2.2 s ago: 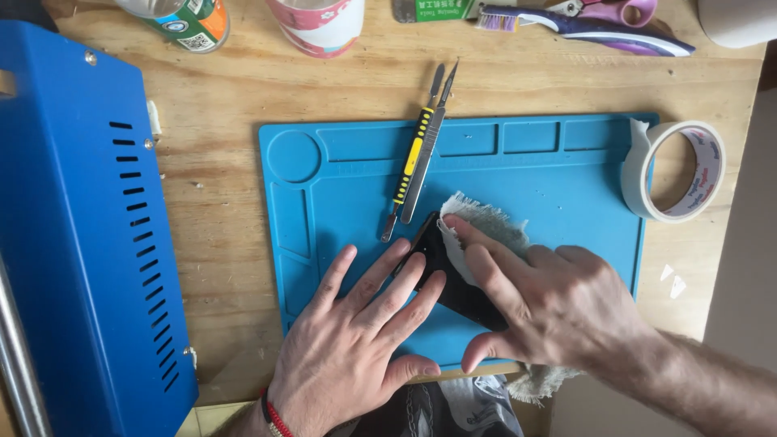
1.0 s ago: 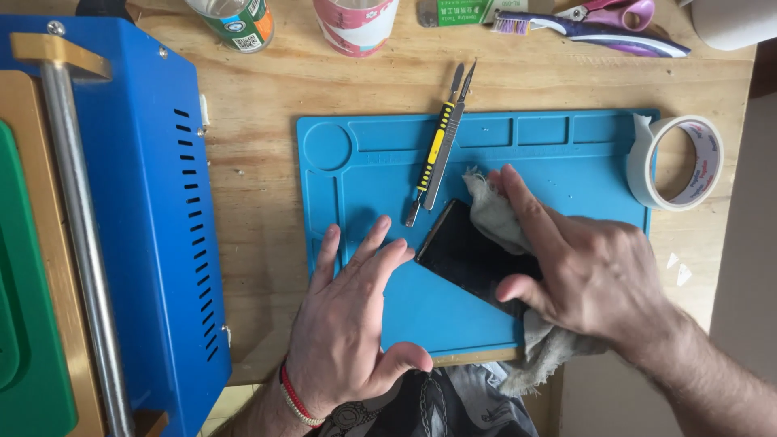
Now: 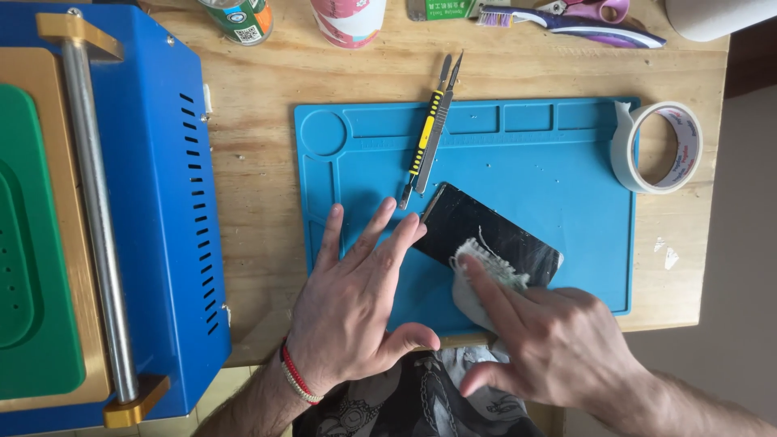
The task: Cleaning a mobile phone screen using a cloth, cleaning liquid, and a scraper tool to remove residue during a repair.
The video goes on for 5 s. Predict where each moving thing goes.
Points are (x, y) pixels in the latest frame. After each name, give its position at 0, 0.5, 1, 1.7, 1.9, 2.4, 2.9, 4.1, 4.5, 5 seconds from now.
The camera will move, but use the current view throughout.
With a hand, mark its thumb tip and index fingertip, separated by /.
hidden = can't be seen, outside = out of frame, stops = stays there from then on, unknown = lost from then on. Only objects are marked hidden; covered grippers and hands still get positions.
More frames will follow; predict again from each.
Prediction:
grey cleaning cloth: (486, 285) (551, 369) (487, 395) (516, 288) (517, 300) (496, 418) (440, 392) (409, 382) (341, 365) (331, 424)
small bottle with green and orange label: (240, 18) (240, 18) (240, 18) (240, 18) (240, 18) (240, 18) (240, 18) (240, 18) outside (450, 400)
white bottle cap: hidden hidden outside outside outside outside outside outside outside (390, 425)
left hand: (440, 349)/(413, 219) (405, 351)/(405, 238) (433, 429)/(452, 365) (481, 342)/(454, 233) (480, 337)/(451, 231) (479, 395)/(464, 400) (399, 362)/(372, 345) (381, 361)/(384, 310) (350, 396)/(324, 417) outside/(376, 331)
right hand: (456, 387)/(467, 261) (554, 414)/(524, 371) (490, 416)/(472, 402) (537, 300)/(480, 276) (551, 307)/(492, 274) (496, 402)/(493, 391) (513, 358)/(495, 352) (497, 306)/(509, 274) outside outside/(413, 429)

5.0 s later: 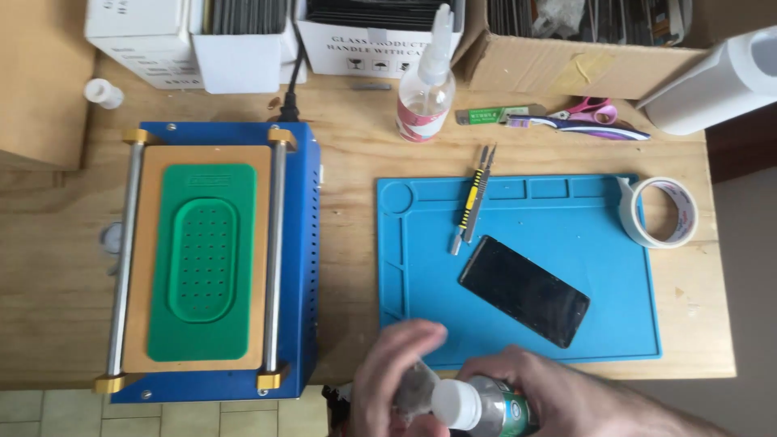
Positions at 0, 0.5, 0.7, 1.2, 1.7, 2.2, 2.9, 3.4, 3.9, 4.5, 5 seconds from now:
grey cleaning cloth: (414, 388) (467, 403) (461, 416) (483, 398) (431, 371) (420, 377) (448, 376) (444, 369) (467, 361) (456, 352) (460, 350)
small bottle with green and orange label: (495, 407) (508, 405) (492, 414) (517, 420) (493, 404) (545, 390) (557, 395) (550, 377) (557, 388) (513, 358) (526, 354)
white bottle cap: (453, 403) (496, 391) (477, 415) (516, 423) (444, 351) (438, 278) stops
left hand: (441, 415)/(440, 333) (529, 408)/(516, 371) (520, 391)/(483, 381) outside/(522, 384) (482, 370)/(467, 329) (402, 361)/(406, 325) (454, 364)/(439, 303) (426, 362)/(397, 320) (464, 374)/(456, 377) (434, 346)/(439, 378) (438, 342)/(428, 378)
right hand: outside/(467, 423) (489, 425)/(463, 394) (475, 421)/(470, 414) outside/(494, 413) (464, 427)/(470, 391) (506, 413)/(514, 393) (519, 422)/(519, 395) (505, 402)/(511, 367) (510, 409)/(520, 373) (496, 385)/(515, 326) (509, 394)/(544, 335)

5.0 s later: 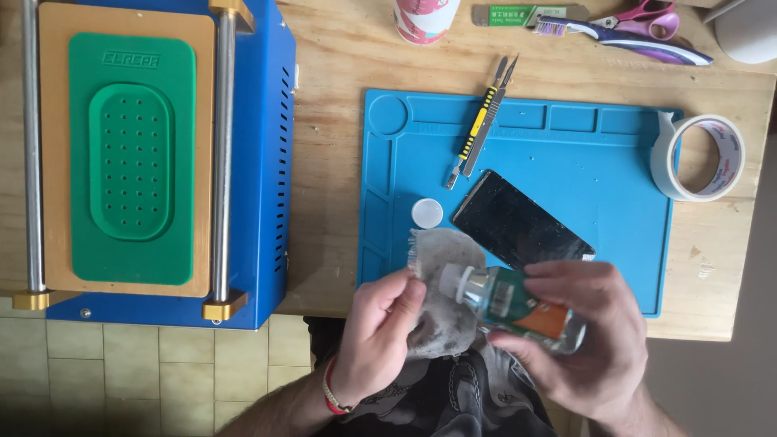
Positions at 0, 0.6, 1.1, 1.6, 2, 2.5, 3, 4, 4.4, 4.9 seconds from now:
grey cleaning cloth: (442, 294) (443, 288) (449, 293) (440, 287) (436, 295) (421, 296) (513, 342) (583, 313) (595, 313) (577, 318)
small bottle with green and orange label: (516, 305) (540, 299) (519, 304) (589, 266) (412, 75) (343, 57) stops
left hand: (418, 284)/(404, 320) (414, 280)/(405, 317) (424, 287)/(429, 317) (408, 275)/(401, 312) (420, 287)/(416, 314) (410, 299)/(406, 302) (490, 303)/(490, 305) (559, 333)/(545, 265) stops
right hand: (491, 345)/(540, 286) (512, 333)/(568, 284) (497, 336)/(540, 298) (585, 314)/(589, 246) (384, 118)/(407, 43) (390, 146)/(392, 106) (540, 329)/(481, 327) (581, 314)/(577, 320) (612, 315)/(596, 315) (595, 324)/(568, 320)

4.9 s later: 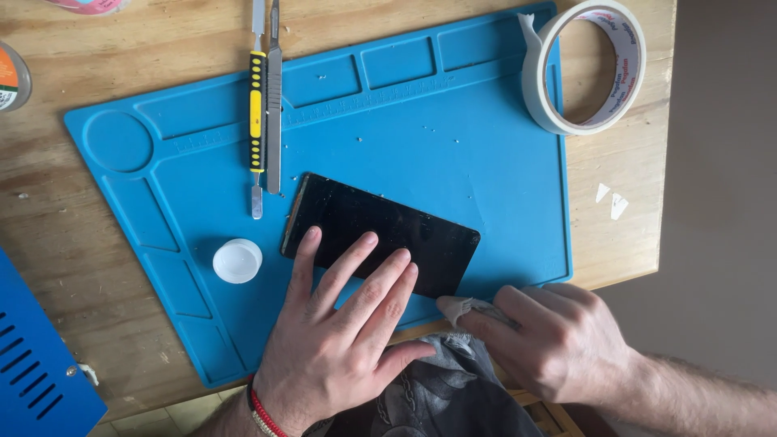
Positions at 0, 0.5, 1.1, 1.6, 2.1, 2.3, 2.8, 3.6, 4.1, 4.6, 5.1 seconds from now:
grey cleaning cloth: (474, 313) (493, 291) (473, 306) (472, 301) (480, 294) (537, 359) (469, 271) (467, 246) (464, 239) (453, 237) (443, 248)
left hand: (441, 349)/(414, 273) (443, 349)/(413, 274) (441, 351)/(414, 275) (442, 352)/(413, 273) (444, 352)/(413, 274) (442, 347)/(414, 270) (440, 347)/(412, 270) (439, 342)/(389, 309) (436, 339)/(393, 294) (442, 343)/(396, 278) (442, 345)/(400, 268)
right hand: (493, 318)/(464, 318) (518, 260)/(494, 247) (486, 300)/(489, 302) (476, 297)/(494, 306) (531, 290)/(500, 280) (594, 395)/(575, 428) (491, 282)/(450, 267) (494, 260)/(453, 247) (491, 253)/(443, 239) (482, 258)/(434, 237) (489, 278)/(428, 253)

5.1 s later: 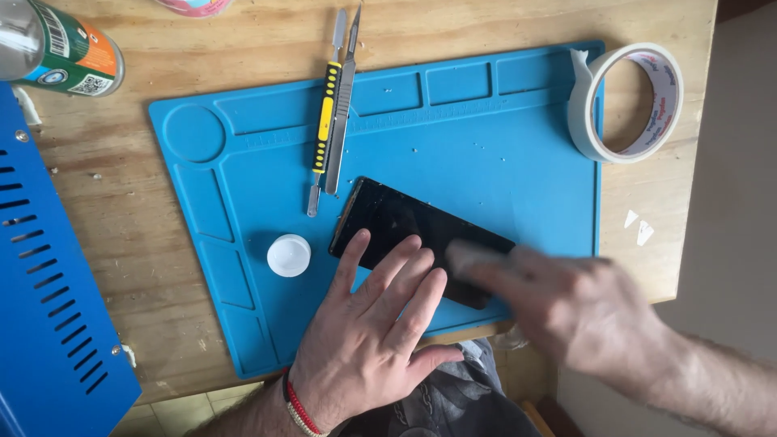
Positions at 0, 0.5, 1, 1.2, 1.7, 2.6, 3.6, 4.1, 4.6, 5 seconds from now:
grey cleaning cloth: (476, 260) (513, 246) (503, 249) (498, 246) (500, 246) (479, 261) (556, 293) (525, 287) (530, 284) (480, 220)
black phone screen: (422, 243) (422, 243) (422, 243) (422, 243) (422, 243) (423, 209) (420, 241) (410, 244) stops
left hand: (469, 354)/(444, 273) (472, 359)/(448, 271) (469, 365)/(448, 273) (470, 361)/(446, 270) (470, 363)/(445, 269) (465, 409)/(425, 251) (396, 259)/(433, 197) (380, 263)/(401, 195) (382, 264)/(400, 196) (376, 268)/(397, 192)
right hand: (518, 292)/(462, 263) (559, 260)/(493, 243) (546, 253)/(488, 249) (536, 252)/(484, 250) (526, 250)/(486, 246) (500, 285)/(461, 266) (478, 310)/(462, 304) (455, 304)/(468, 311) (461, 304)/(468, 308) (515, 232)/(460, 220)

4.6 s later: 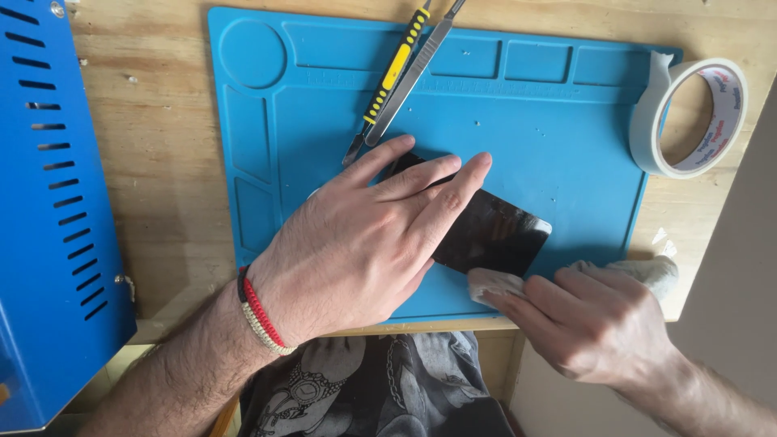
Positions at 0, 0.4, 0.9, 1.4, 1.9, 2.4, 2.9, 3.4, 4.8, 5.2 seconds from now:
grey cleaning cloth: (577, 279) (531, 208) (606, 264) (615, 250) (615, 234) (610, 231) (595, 250) (593, 251) (611, 206) (606, 207)
left hand: (436, 234)/(482, 162) (424, 238)/(484, 157) (431, 228)/(479, 158) (418, 224)/(481, 155) (440, 234)/(484, 158) (406, 232)/(457, 146) (404, 223)/(449, 142) (406, 224)/(451, 144) (395, 226)/(459, 140) (394, 227)/(456, 139)
right hand: (498, 289)/(503, 295) (566, 226)/(511, 205) (514, 283)/(494, 285) (483, 293)/(474, 277) (548, 228)/(501, 211) (539, 235)/(481, 225) (495, 272)/(457, 273) (483, 274)/(456, 275) (559, 201)/(501, 186) (546, 205)/(488, 206)

